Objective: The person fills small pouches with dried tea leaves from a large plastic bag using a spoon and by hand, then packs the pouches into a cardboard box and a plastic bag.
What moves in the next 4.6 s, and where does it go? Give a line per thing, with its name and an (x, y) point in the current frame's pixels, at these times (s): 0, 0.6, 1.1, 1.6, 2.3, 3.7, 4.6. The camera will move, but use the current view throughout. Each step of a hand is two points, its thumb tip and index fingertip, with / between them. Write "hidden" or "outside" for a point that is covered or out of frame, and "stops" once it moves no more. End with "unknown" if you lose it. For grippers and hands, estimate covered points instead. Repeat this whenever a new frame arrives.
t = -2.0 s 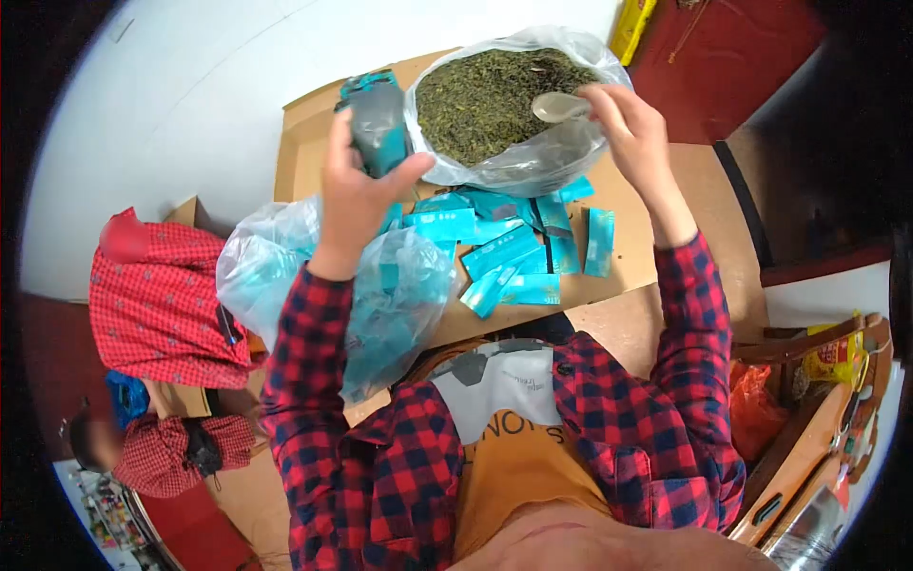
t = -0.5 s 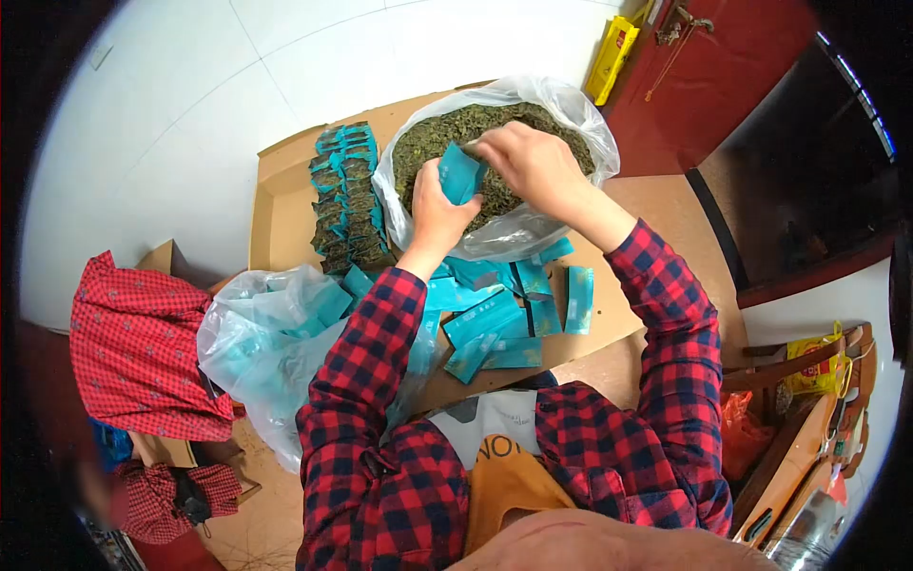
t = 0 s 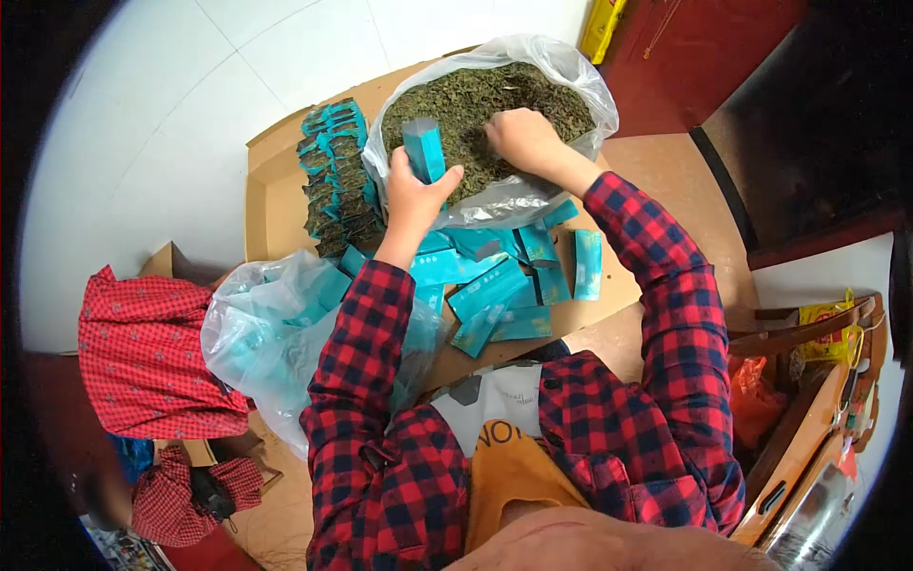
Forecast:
clear plastic spoon: (478, 107) (495, 104) (483, 90) (484, 101) (486, 115) (503, 119) hidden
teal tea pouch: (424, 151) (448, 146) (448, 144) (424, 159) (455, 151) (448, 154) (446, 162)
left hand: (458, 169)/(423, 153) (472, 167)/(439, 136) (471, 165)/(434, 136) (453, 177)/(415, 154) (473, 171)/(441, 138) (475, 170)/(442, 142) (477, 174)/(445, 153)
right hand: (488, 129)/(502, 133) (521, 78)/(512, 95) (488, 99)/(495, 91) (467, 125)/(477, 125) (507, 93)/(504, 101) (522, 93)/(515, 109) (480, 130)/(491, 137)

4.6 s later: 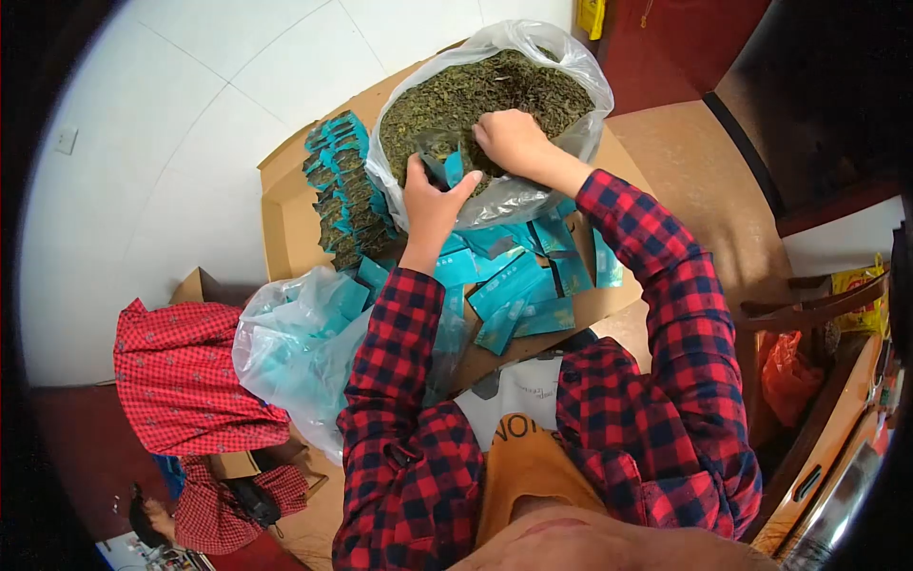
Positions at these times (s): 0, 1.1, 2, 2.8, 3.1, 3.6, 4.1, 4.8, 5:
clear plastic spoon: hidden hidden (494, 148) (527, 228) (533, 236) (547, 237) (549, 234) (561, 258) (563, 272)
teal tea pouch: (444, 164) (450, 157) (423, 152) (190, 193) (251, 174) (309, 161) (315, 154) hidden hidden
left hand: (476, 173)/(442, 155) (479, 175)/(440, 159) (460, 181)/(428, 148) (216, 191)/(207, 180) (270, 179)/(260, 174) (318, 175)/(310, 170) (322, 176)/(314, 176) (314, 297)/(303, 261) (375, 348)/(361, 322)
right hand: (475, 126)/(489, 132) (451, 152)/(445, 142) (542, 144)/(529, 134) (566, 215)/(553, 213) (566, 221)/(558, 222) (576, 222)/(573, 225) (579, 220)/(575, 224) (593, 252)/(586, 246) (596, 264)/(588, 259)

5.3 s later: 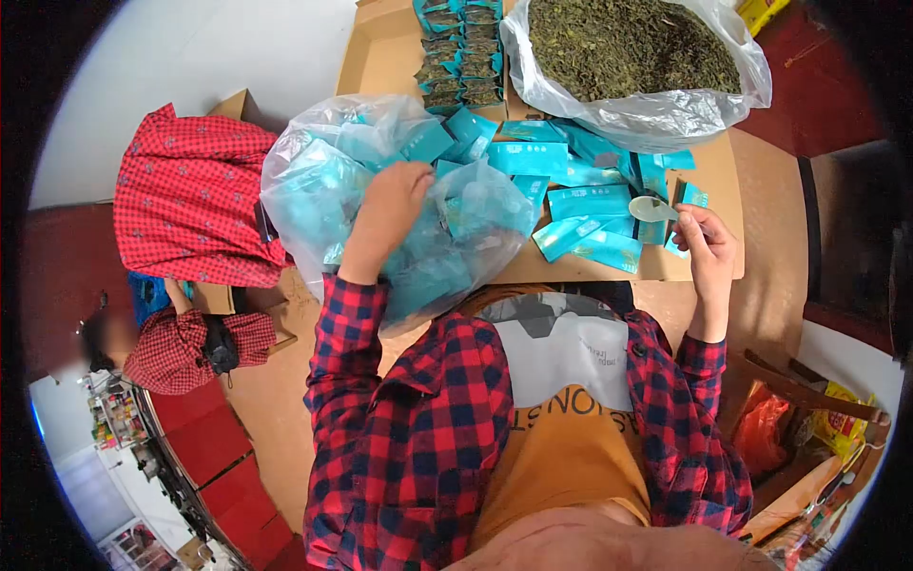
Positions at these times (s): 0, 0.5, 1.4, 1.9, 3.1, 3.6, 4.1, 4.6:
clear plastic spoon: (653, 210) (648, 218) (702, 140) hidden (676, 25) (658, 16) (650, 25) (644, 32)
teal tea pouch: (427, 141) (438, 138) (427, 105) (546, 118) (618, 48) (612, 49) (590, 49) (591, 50)
left hand: (432, 183)/(428, 170) (447, 161)/(421, 122) (447, 116)/(424, 67) (571, 141)/(544, 85) (633, 81)/(606, 36) (627, 79)/(603, 38) (616, 75)/(585, 38) (610, 82)/(583, 42)
right hand: (685, 216)/(676, 209) (679, 224)/(670, 216) (739, 165)/(729, 153) (639, 57)/(645, 65) (699, 17)/(694, 31) (680, 23)/(678, 18) (631, 40)/(633, 48) (668, 23)/(661, 30)

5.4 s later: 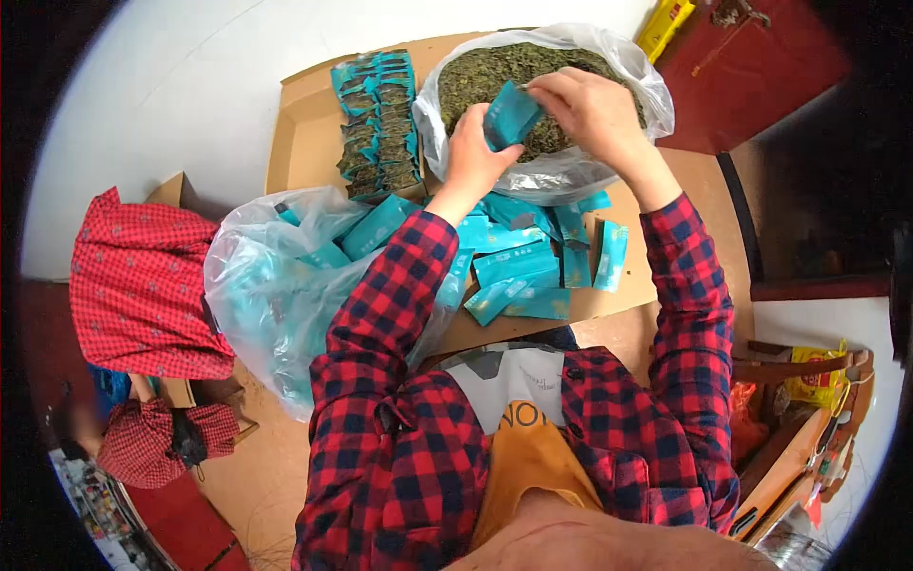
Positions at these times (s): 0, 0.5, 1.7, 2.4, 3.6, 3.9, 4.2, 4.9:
clear plastic spoon: (553, 95) (557, 98) (556, 89) hidden hidden (559, 92) (555, 91) (532, 95)
teal tea pouch: (511, 117) (499, 121) (503, 121) (493, 130) (496, 131) (498, 131) (505, 126) (496, 131)
left hand: (519, 145)/(492, 112) (516, 149)/(487, 122) (516, 150)/(487, 122) (517, 154)/(485, 119) (521, 158)/(494, 134) (517, 157)/(491, 136) (519, 156)/(491, 133) (516, 158)/(491, 124)
right hand: (535, 106)/(534, 94) (569, 85)/(575, 88) (569, 70)/(562, 76) (527, 114)/(528, 105) (537, 103)/(532, 112) (583, 78)/(576, 86) (571, 77)/(567, 87) (550, 104)/(549, 96)

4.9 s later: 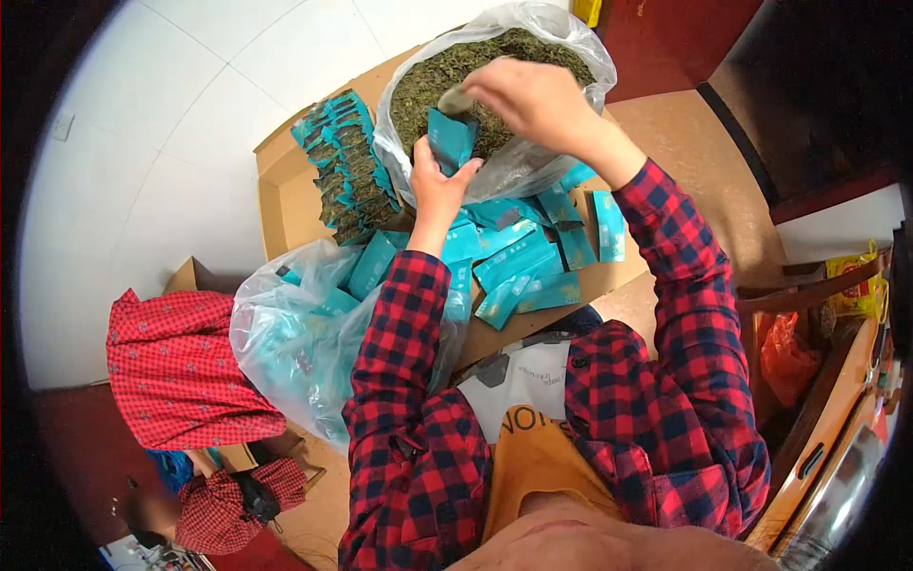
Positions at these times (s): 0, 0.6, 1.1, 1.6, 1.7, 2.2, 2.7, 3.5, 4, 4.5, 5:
clear plastic spoon: (456, 100) (477, 89) (492, 81) hidden hidden hidden (540, 124) (544, 222) (551, 252) (532, 299) hidden
teal tea pouch: (451, 141) (445, 149) (458, 136) (460, 139) (460, 139) (458, 142) (413, 106) (428, 221) (430, 285) (429, 313) (456, 319)
left hand: (478, 161)/(443, 135) (477, 169)/(445, 138) (479, 163)/(448, 138) (481, 160)/(448, 136) (482, 158)/(448, 136) (485, 159)/(452, 136) (448, 136)/(424, 107) (463, 249)/(448, 196) (450, 299)/(455, 248) (438, 328)/(450, 298) (467, 333)/(456, 293)
right hand: (476, 102)/(474, 94) (482, 108)/(490, 118) (518, 57)/(512, 68) (486, 108)/(488, 101) (486, 119)/(487, 111) (483, 113)/(484, 105) (574, 123)/(560, 119) (569, 203)/(557, 195) (583, 207)/(569, 231) (514, 230)/(512, 252) (468, 305)/(461, 295)

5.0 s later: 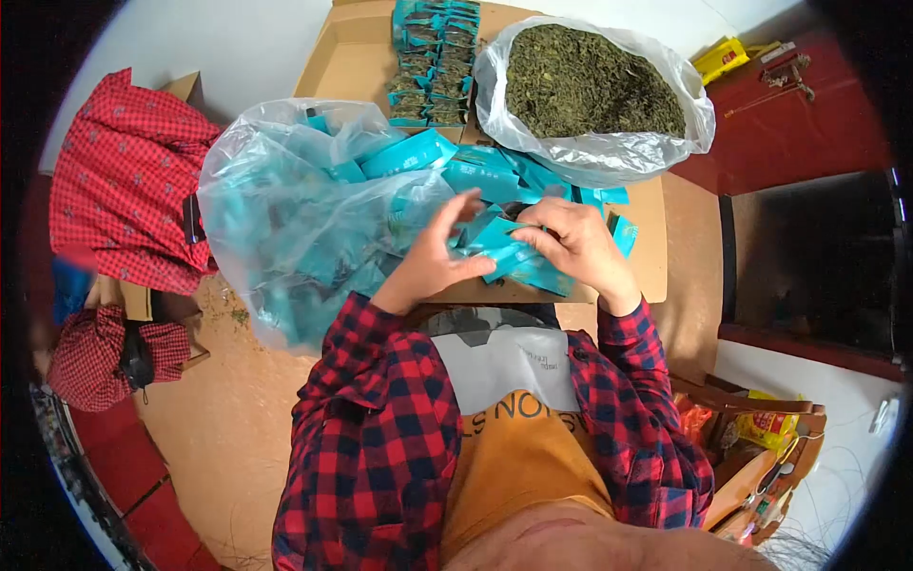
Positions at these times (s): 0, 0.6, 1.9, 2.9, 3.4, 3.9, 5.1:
clear plastic spoon: hidden hidden (575, 249) (569, 263) (577, 292) (610, 304) (576, 345)
teal tea pouch: (498, 246) (489, 222) (395, 28) stops
left hand: (498, 265)/(502, 224) (461, 242)/(464, 235) (387, 20)/(387, 16) outside (654, 337)/(658, 316) (503, 434)/(518, 419) (495, 271)/(508, 262)
right hand: (519, 238)/(519, 225) (528, 222)/(530, 219) (591, 203)/(576, 217) (570, 214)/(560, 226) (576, 240)/(563, 247) (627, 256)/(610, 260) (560, 303)/(566, 302)

